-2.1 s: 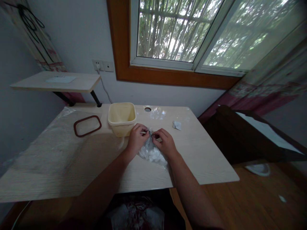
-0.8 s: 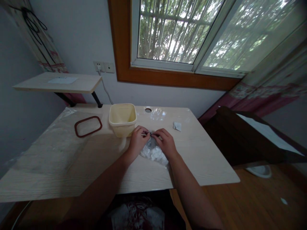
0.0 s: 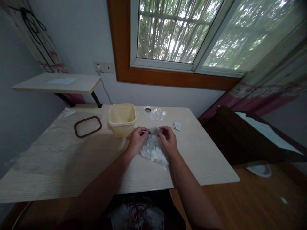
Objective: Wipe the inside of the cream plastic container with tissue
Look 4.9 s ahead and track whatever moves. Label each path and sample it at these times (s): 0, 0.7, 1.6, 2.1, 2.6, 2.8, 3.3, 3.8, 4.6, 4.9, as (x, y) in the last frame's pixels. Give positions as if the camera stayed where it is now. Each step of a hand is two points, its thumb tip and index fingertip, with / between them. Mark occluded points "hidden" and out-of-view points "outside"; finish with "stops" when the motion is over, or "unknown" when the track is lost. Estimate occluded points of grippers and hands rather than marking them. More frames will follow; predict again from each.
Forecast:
clear plastic bag with white tissues: (154, 148) (160, 143) (160, 139) (158, 138) (158, 141) (156, 142) (156, 138) (159, 139) (164, 84) (134, 94)
left hand: (148, 131)/(148, 131) (153, 139)/(154, 131) (144, 129)/(143, 131) (143, 139)/(140, 136) (155, 129)/(152, 129) (149, 126)/(147, 121) (149, 122)/(147, 126) (152, 116)/(155, 120) (112, 122)/(113, 119) (114, 126)/(115, 124)
right hand: (159, 133)/(159, 129) (174, 126)/(173, 128) (168, 129)/(169, 128) (174, 127)/(176, 125) (169, 130)/(168, 131) (175, 128)/(172, 132) (173, 127)/(171, 132) (155, 146)/(155, 129) (177, 74)/(172, 69) (133, 95)/(133, 93)

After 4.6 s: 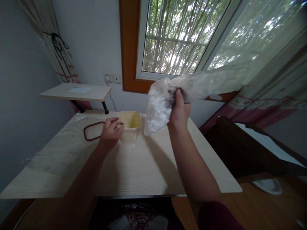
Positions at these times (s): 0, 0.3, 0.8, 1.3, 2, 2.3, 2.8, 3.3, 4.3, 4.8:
clear plastic bag with white tissues: (168, 97) (142, 103) (129, 114) (124, 118) (126, 116) (131, 120) (134, 120) (135, 121) (135, 122) (135, 127)
cream plastic container: (130, 127) (128, 128) (130, 132) (131, 132) (136, 132) stops
left hand: (122, 126)/(123, 124) (124, 130)/(124, 128) (128, 134)/(128, 132) (128, 134)/(128, 132) (116, 120)/(108, 108) (123, 117)/(124, 114) (119, 111)/(119, 110) (125, 117)/(120, 117) (122, 124)/(121, 124) (129, 140)/(126, 140)
right hand: (178, 90)/(174, 86) (142, 105)/(141, 103) (134, 124)/(134, 125) (132, 125)/(130, 119) (131, 126)/(132, 113) (134, 118)/(133, 109) (148, 114)/(145, 114) (146, 121)/(141, 114) (152, 123)/(151, 124) (146, 134)/(139, 132)

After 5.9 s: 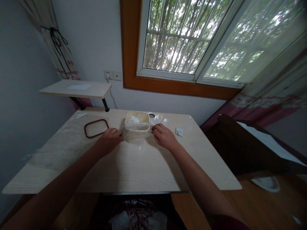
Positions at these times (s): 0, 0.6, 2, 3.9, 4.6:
clear plastic bag with white tissues: (137, 125) (138, 124) (142, 127) (142, 134) (140, 131)
cream plastic container: (137, 128) (138, 129) (142, 133) (143, 137) (143, 134)
left hand: (120, 140)/(121, 141) (132, 127)/(129, 120) (135, 126)/(133, 127) (132, 145)/(129, 139) (124, 126)/(131, 125)
right hand: (155, 134)/(152, 135) (151, 126)/(150, 117) (152, 128)/(152, 129) (147, 152)/(149, 145) (149, 143)/(148, 138)

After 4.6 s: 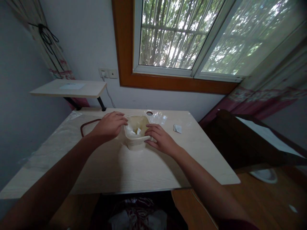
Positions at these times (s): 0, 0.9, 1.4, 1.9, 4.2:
clear plastic bag with white tissues: (137, 130) (131, 134) (132, 130) (132, 130) (134, 135)
cream plastic container: (137, 134) (130, 137) (131, 134) (131, 134) (135, 134)
left hand: (119, 125)/(128, 124) (136, 141)/(135, 140) (139, 136)/(128, 144) (136, 131)/(129, 139) (128, 132)/(127, 134)
right hand: (146, 142)/(144, 137) (140, 148)/(137, 143) (144, 138)/(146, 133) (145, 141)/(144, 141) (141, 147)/(139, 142)

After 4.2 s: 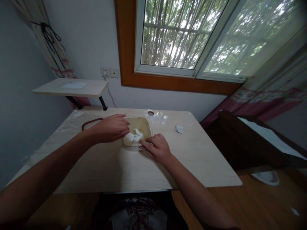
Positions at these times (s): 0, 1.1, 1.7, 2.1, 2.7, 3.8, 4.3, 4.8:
clear plastic bag with white tissues: (135, 135) (136, 135) (133, 135) (135, 135) (138, 135) (142, 126) stops
cream plastic container: (136, 134) (134, 135) (130, 136) (134, 134) (137, 131) (141, 129) stops
brown rectangular rim ring: hidden hidden hidden hidden hidden (94, 128) (107, 114) (142, 122)
left hand: (129, 132)/(129, 134) (130, 135)/(129, 136) (125, 143)/(127, 141) unknown
right hand: (142, 147)/(140, 142) (140, 150)/(134, 148) (137, 152)/(133, 151) (138, 150)/(136, 148) (139, 149)/(137, 145) (157, 136)/(158, 127) (158, 135)/(159, 127) (162, 134)/(162, 126)

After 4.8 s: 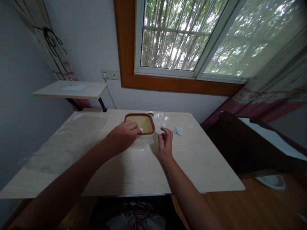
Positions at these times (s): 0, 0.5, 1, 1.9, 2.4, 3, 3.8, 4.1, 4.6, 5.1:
left hand: (141, 135)/(141, 135) (141, 137)/(143, 136) (126, 118)/(130, 112) (129, 121)/(128, 113) (126, 116)/(126, 109) (121, 123)/(123, 119) (124, 128)/(128, 123) (124, 128)/(129, 125) (129, 138)/(131, 135) (131, 140)/(131, 123)
right hand: (160, 136)/(161, 128) (160, 136)/(160, 129) (155, 123)/(153, 113) (151, 123)/(150, 116) (153, 109)/(151, 106) (143, 110)/(140, 109) (137, 114)/(134, 114) (135, 115)/(132, 115) (135, 116)/(132, 115) (138, 113)/(134, 112)

